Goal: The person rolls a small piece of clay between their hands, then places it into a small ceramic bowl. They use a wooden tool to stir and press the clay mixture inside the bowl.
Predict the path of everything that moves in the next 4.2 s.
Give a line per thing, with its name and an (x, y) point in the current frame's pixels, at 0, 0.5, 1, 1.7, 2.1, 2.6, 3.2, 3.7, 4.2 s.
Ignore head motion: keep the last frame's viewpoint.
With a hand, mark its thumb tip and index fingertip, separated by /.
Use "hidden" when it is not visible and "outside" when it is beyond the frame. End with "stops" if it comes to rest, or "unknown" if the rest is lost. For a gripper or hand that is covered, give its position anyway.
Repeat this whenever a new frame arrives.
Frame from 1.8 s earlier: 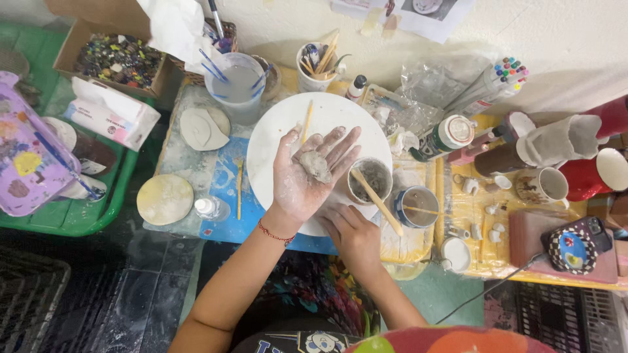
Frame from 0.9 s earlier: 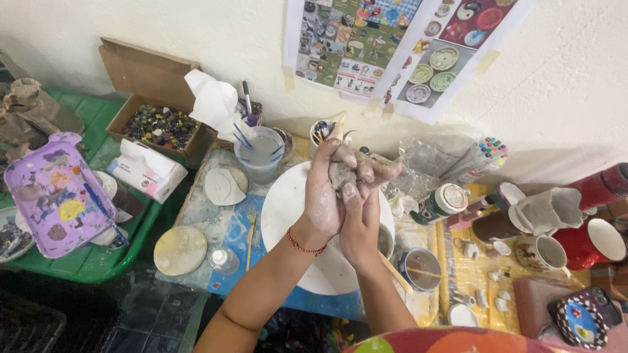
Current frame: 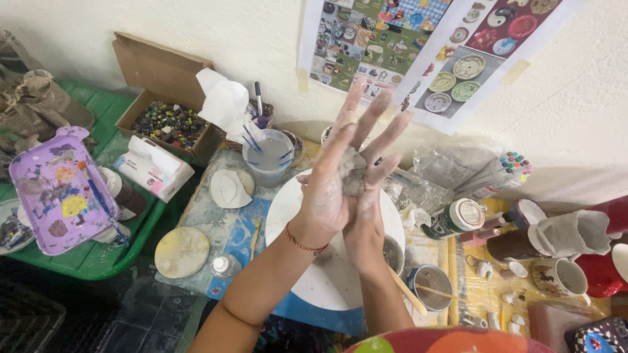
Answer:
lump of gray clay: (352, 173) (355, 182) (341, 199) (336, 184) (337, 181) (346, 189) (332, 187) (333, 185) (326, 183)
left hand: (347, 127)/(354, 83) (307, 136)/(373, 91) (277, 149)/(349, 115) (297, 142)/(372, 96) (300, 120)/(372, 115) (292, 136)/(370, 121) (296, 116)/(323, 80) (268, 118)/(324, 116) (292, 115)/(319, 114)
right hand: (374, 190)/(369, 152) (373, 176)/(362, 151) (358, 207)/(361, 177) (370, 199)/(350, 144) (349, 187)/(349, 149) (371, 190)/(355, 162) (341, 202)/(344, 148) (337, 195)/(342, 163) (341, 202)/(336, 156)

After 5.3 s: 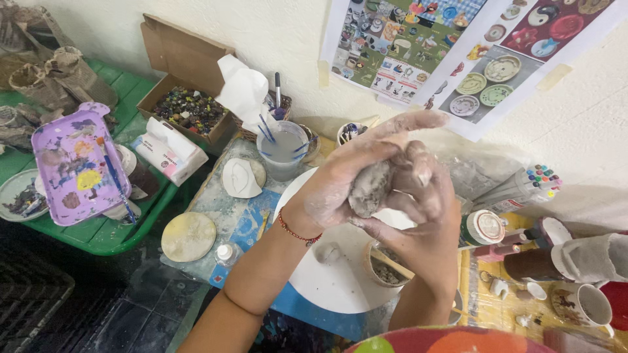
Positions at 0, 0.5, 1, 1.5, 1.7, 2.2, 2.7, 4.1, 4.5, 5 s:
lump of gray clay: (370, 188) (385, 189) (373, 188) (360, 178) (374, 181) (377, 187) (372, 185) (372, 191) (368, 201) (371, 199)
left hand: (392, 135)/(435, 125) (400, 142)/(451, 115) (356, 118)/(443, 126) (340, 108)/(413, 102) (378, 123)/(431, 111) (357, 108)/(449, 109) (355, 113)/(426, 105) (337, 129)/(431, 131) (345, 143)/(430, 167) (336, 161)/(420, 140)
right hand: (359, 228)/(411, 153) (365, 213)/(405, 156) (370, 206)/(398, 172) (365, 196)/(424, 154) (378, 201)/(413, 148) (395, 184)/(427, 143) (389, 191)/(429, 154) (374, 205)/(404, 142) (379, 195)/(378, 158) (390, 198)/(397, 168)

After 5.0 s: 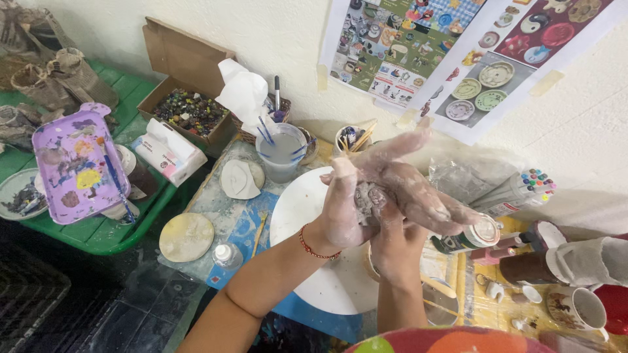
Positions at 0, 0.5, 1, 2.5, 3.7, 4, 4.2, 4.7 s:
lump of gray clay: (370, 202) (367, 204) (374, 206) hidden (356, 171) (360, 163) (352, 164) (360, 173)
left hand: (335, 164)/(418, 144) (337, 174)/(422, 125) (287, 161)/(437, 141) (448, 203)/(484, 170) (360, 118)/(369, 154) (353, 109)/(361, 163) (346, 113)/(346, 172) (342, 112)/(395, 95)
right hand: (388, 201)/(396, 172) (380, 198)/(386, 166) (387, 201)/(383, 185) (480, 219)/(474, 156) (356, 190)/(366, 153) (353, 189)/(372, 150) (359, 192)/(374, 155) (363, 192)/(370, 144)

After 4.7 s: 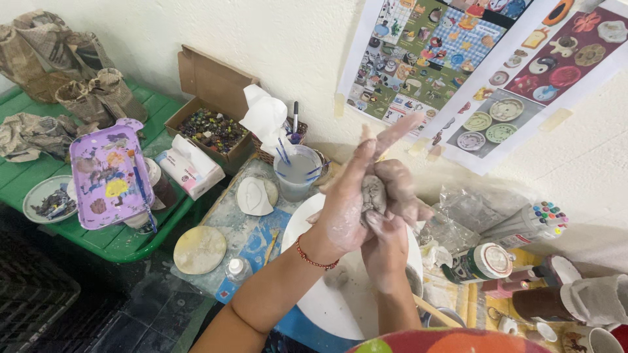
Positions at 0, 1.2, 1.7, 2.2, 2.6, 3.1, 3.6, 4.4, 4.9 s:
lump of gray clay: (373, 197) (379, 215) (378, 212) (388, 212) (373, 202) (372, 208) (374, 202) (367, 202) (378, 206)
left hand: (359, 140)/(408, 127) (369, 185)/(404, 185) (365, 143)/(456, 154) (359, 145)/(429, 140) (345, 137)/(413, 132) (353, 152)/(390, 114) (304, 189)/(388, 103) (307, 185)/(381, 100) (327, 193)/(398, 121)
right hand: (375, 215)/(383, 170) (405, 210)/(380, 184) (390, 204)/(362, 204) (375, 215)/(376, 193) (364, 213)/(386, 180) (370, 218)/(377, 184) (371, 210)/(389, 191) (379, 209)/(381, 192) (390, 209)/(394, 200)

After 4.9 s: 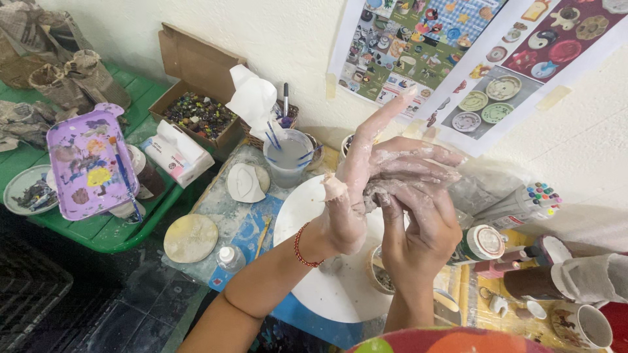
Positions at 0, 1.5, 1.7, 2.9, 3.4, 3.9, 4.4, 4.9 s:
lump of gray clay: (375, 194) (370, 188) (367, 184) (370, 186) (377, 190) (379, 192) (370, 192) (368, 192)
left hand: (319, 184)/(398, 100) (318, 150)/(400, 102) (301, 141)/(391, 97) (316, 150)/(405, 101) (341, 167)/(420, 106) (344, 152)/(418, 109) (332, 125)/(412, 104) (328, 123)/(412, 105)
right hand: (388, 196)/(392, 187) (386, 193)/(391, 180) (388, 199)/(395, 171) (379, 202)/(393, 175) (380, 197)/(390, 179) (387, 190)/(390, 184) (383, 197)/(388, 179) (373, 204)/(388, 178)

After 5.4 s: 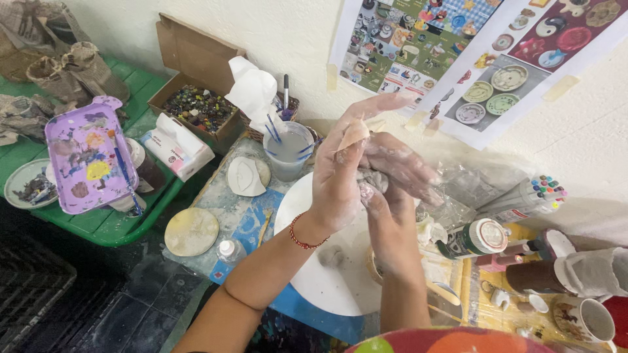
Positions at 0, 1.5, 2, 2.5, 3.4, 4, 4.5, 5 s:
lump of gray clay: (373, 181) (377, 194) (380, 200) (377, 197) (371, 191) (381, 213) (389, 210) (365, 196)
left hand: (357, 129)/(390, 103) (352, 132)/(420, 176) (352, 137)/(421, 137) (308, 100)/(334, 150) (378, 116)/(429, 137) (372, 129)/(464, 176) (374, 115)/(474, 158) (357, 123)/(413, 154)
right hand: (370, 191)/(378, 157) (388, 194)/(405, 146) (386, 203)/(425, 171) (388, 220)/(390, 139) (362, 220)/(410, 148) (382, 215)/(403, 187) (385, 208)/(410, 180) (360, 228)/(391, 162)

